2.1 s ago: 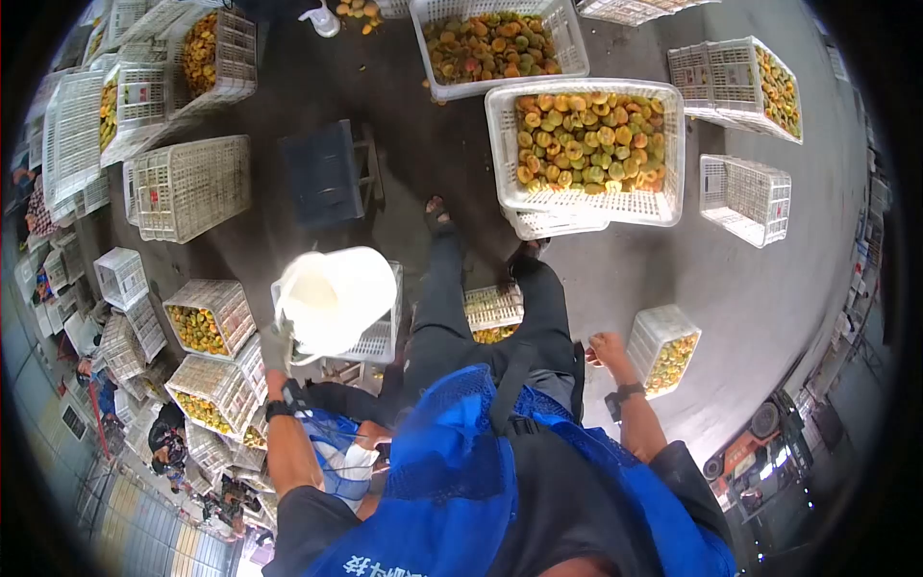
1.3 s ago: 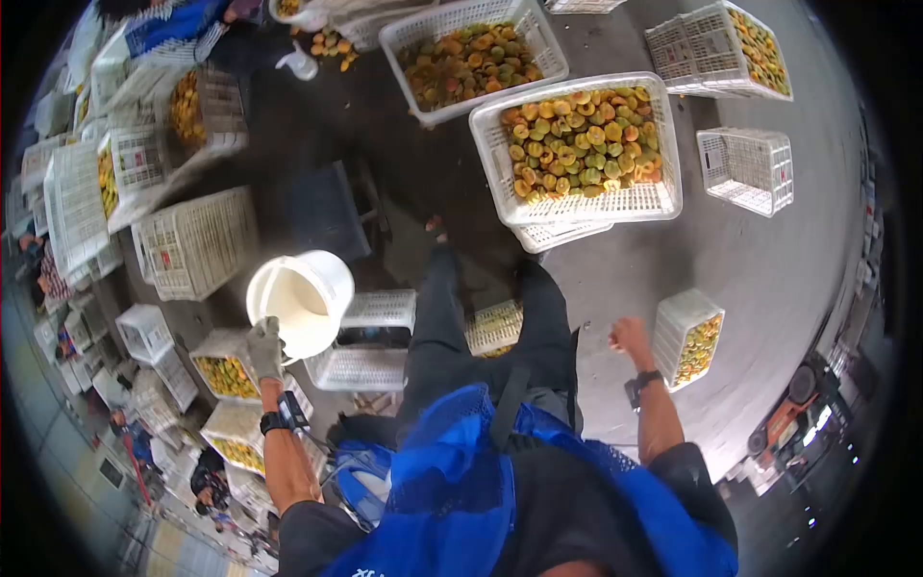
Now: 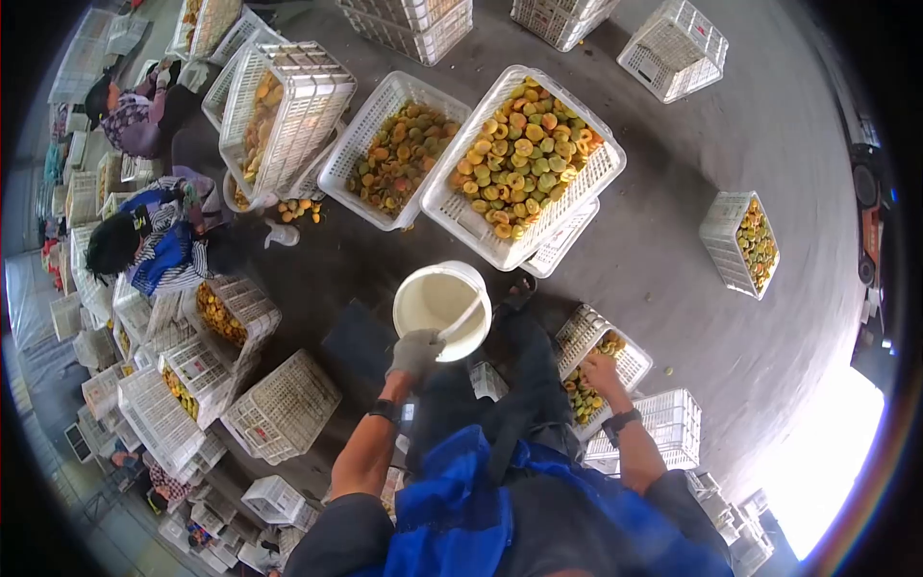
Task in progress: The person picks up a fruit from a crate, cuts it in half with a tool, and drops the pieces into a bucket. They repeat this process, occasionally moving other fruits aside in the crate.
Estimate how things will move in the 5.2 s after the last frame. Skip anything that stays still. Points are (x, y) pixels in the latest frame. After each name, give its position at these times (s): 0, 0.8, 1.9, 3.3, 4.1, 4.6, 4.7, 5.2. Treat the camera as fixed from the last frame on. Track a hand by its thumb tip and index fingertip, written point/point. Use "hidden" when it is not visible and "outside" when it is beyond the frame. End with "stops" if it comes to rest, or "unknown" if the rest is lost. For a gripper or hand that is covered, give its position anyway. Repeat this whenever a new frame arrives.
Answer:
white plastic bucket: (441, 310) (463, 301) (453, 270) (430, 245) (427, 240) stops
left hand: (444, 342)/(438, 339) (470, 329)/(468, 324) (453, 296)/(451, 294) (466, 266)/(463, 265) (450, 267)/(448, 261) (443, 258)/(440, 254) (441, 254)/(439, 250) (441, 245)/(438, 240)
right hand: (585, 362)/(585, 368) (514, 328)/(526, 329) (483, 296)/(480, 305) (464, 278)/(464, 271) (475, 263)/(473, 259) (519, 257)/(512, 257) (522, 255)/(517, 255) (542, 261)/(539, 255)

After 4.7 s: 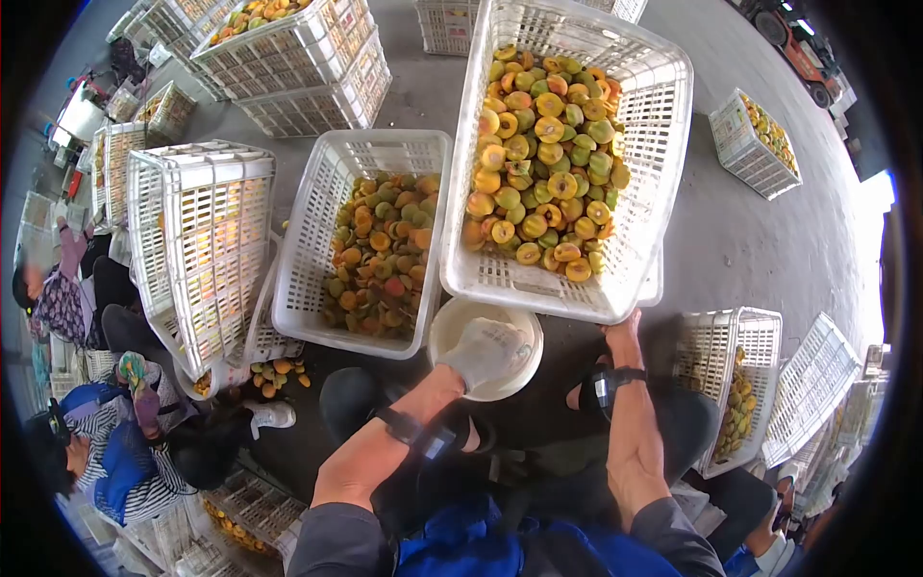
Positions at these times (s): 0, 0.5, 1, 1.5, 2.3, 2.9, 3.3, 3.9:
white plastic bucket: (485, 346) (476, 341) (487, 342) (487, 342) (499, 354) (496, 348) (496, 348) (506, 347)
white crate of peach halves: (562, 159) (563, 155) (561, 159) (561, 157) (557, 186) stops
wooden-handled pitting tool with metal loop: hidden hidden hidden hidden hidden (406, 298) (397, 290) (386, 252)
left hand: (518, 350)/(510, 347) (512, 335)/(502, 332) (404, 251)/(409, 251) (436, 240)/(441, 260) (428, 239)/(435, 236) (383, 236)/(378, 234) (391, 302)/(400, 296) (383, 276)/(384, 274)
right hand: (618, 290)/(607, 295) (636, 286)/(625, 283) (632, 285)/(620, 284) (631, 281)/(622, 279) (538, 364)/(539, 360) (500, 369)/(504, 369) (501, 369)/(505, 370) (467, 350)/(467, 351)

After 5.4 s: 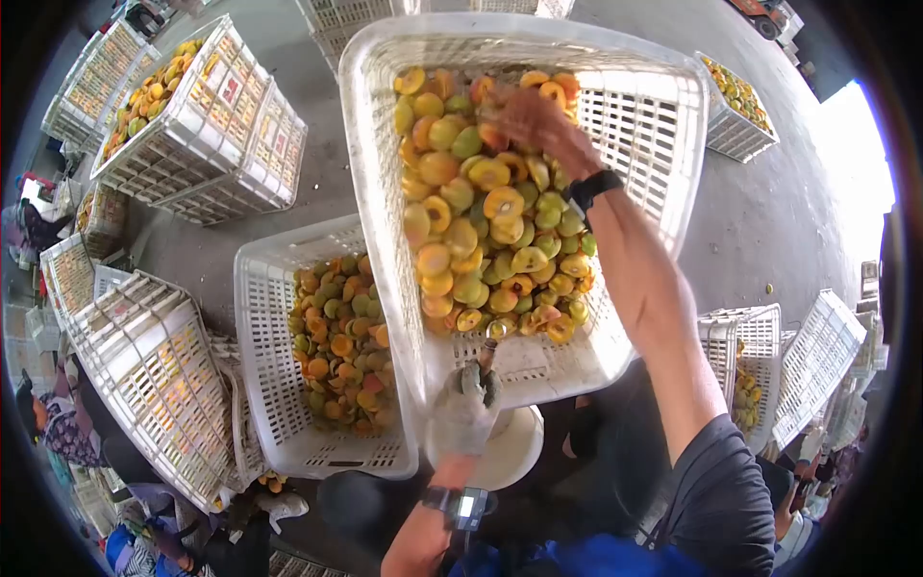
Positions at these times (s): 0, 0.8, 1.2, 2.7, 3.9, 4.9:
wooden-handled pitting tool with metal loop: (487, 355) (488, 365) (487, 374) (497, 378) (589, 522) (758, 497)
left hand: (491, 376)/(477, 368) (492, 380)/(476, 366) (494, 381)/(477, 367) (490, 392)/(479, 380) (434, 536)/(436, 514) (522, 569)/(523, 551)
right hand: (502, 104)/(489, 100) (449, 157)/(433, 147) (503, 114)/(510, 95) (563, 290)/(565, 266) (581, 538)/(582, 536) (738, 501)/(736, 501)

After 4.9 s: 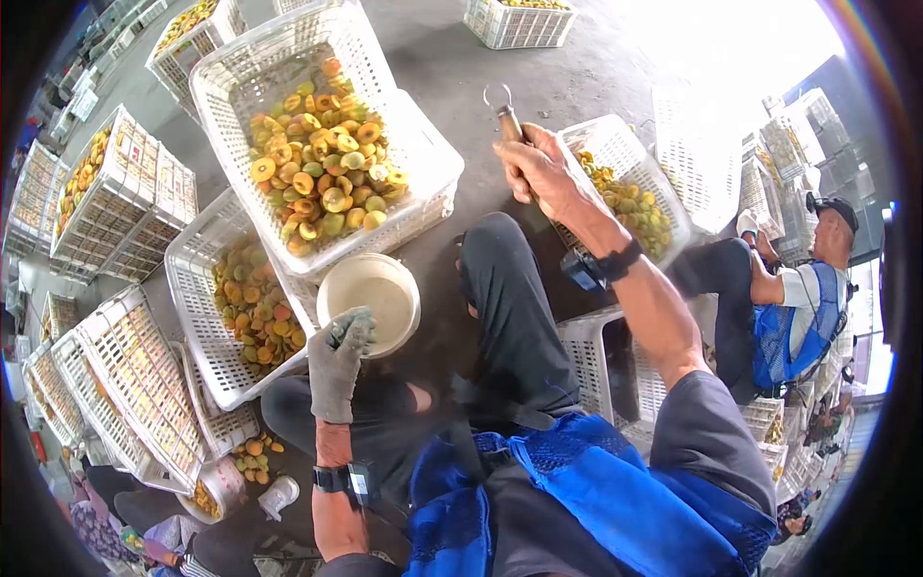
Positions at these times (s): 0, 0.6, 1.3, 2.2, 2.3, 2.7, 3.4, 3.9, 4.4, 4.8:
wooden-handled pitting tool with metal loop: (512, 130) (387, 253) (342, 388) (344, 380) (341, 378) (331, 399) (338, 390) (348, 402) (312, 413) (307, 416)
left hand: (361, 320)/(366, 313) (284, 251)/(299, 245) (272, 270)/(274, 266) (264, 288)/(277, 286) (263, 292)/(275, 289) (330, 279)/(322, 282) (235, 319)/(242, 311) (246, 311)/(257, 308) (333, 307)/(325, 311) (338, 314)/(331, 322)
right hand: (494, 146)/(507, 155) (370, 266)/(381, 274) (343, 419)/(349, 401) (340, 417)/(336, 406) (340, 419)/(337, 406) (338, 441)/(332, 431) (351, 438)/(336, 411) (371, 438)/(355, 437) (328, 431)/(330, 417) (322, 436)/(338, 421)

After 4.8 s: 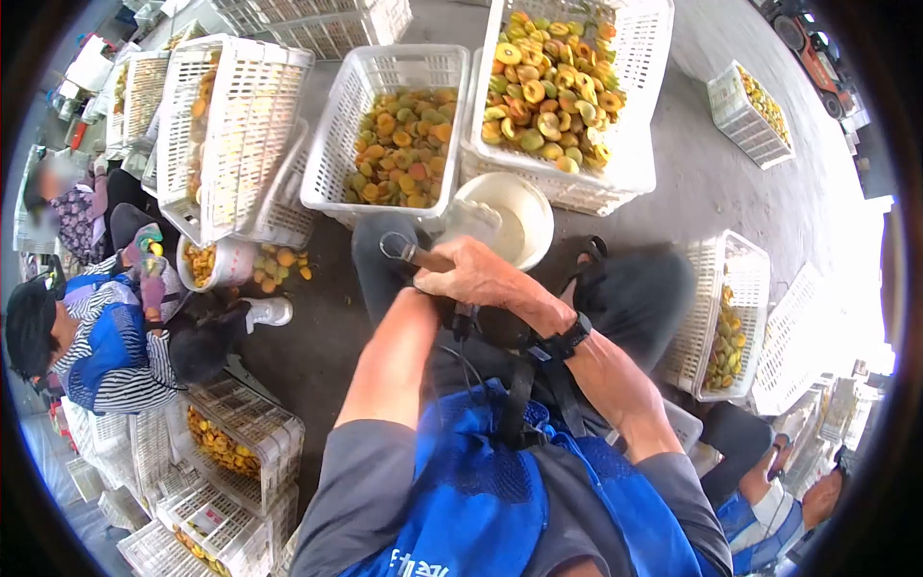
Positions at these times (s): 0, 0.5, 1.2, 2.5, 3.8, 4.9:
wooden-handled pitting tool with metal loop: (421, 257) (434, 274) (645, 182) (632, 125) (539, 214) (593, 144)
left hand: (485, 207)/(473, 209) (488, 214)/(477, 219) (445, 115)/(455, 109) (599, 266)/(610, 252) (631, 288)/(628, 275) (593, 303)/(603, 284)
right hand: (422, 284)/(441, 284) (436, 298)/(452, 303) (629, 181)/(621, 195) (614, 115)/(609, 126) (540, 226)/(547, 219) (585, 157)/(590, 163)

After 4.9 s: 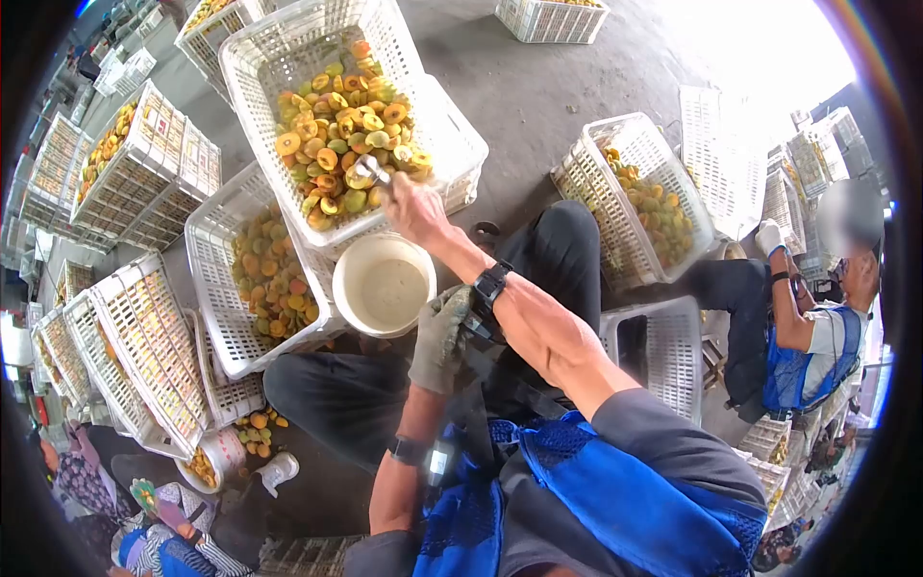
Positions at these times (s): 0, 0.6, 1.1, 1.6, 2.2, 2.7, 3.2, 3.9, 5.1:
wooden-handled pitting tool with metal loop: (384, 177) (410, 248) (391, 273) (411, 235) (414, 178) (429, 178) (391, 240) (392, 304) (384, 311)
yellow peach half: hidden hidden hidden hidden hidden (362, 174) (375, 251) (363, 293) (369, 292)
left hand: (474, 313)/(473, 290) (485, 303)/(483, 306) (515, 293)/(509, 278) (412, 264)/(411, 252) (364, 170)/(347, 162) (361, 169)/(353, 165) (359, 232)/(370, 225) (330, 281)/(354, 273) (347, 264)/(370, 277)
right hand: (385, 195)/(394, 195) (421, 252)/(424, 249) (408, 279)/(408, 273) (403, 247)/(410, 244) (405, 189)/(413, 195) (419, 188)/(423, 199) (377, 251)/(377, 251) (403, 313)/(409, 304) (387, 334)/(391, 334)

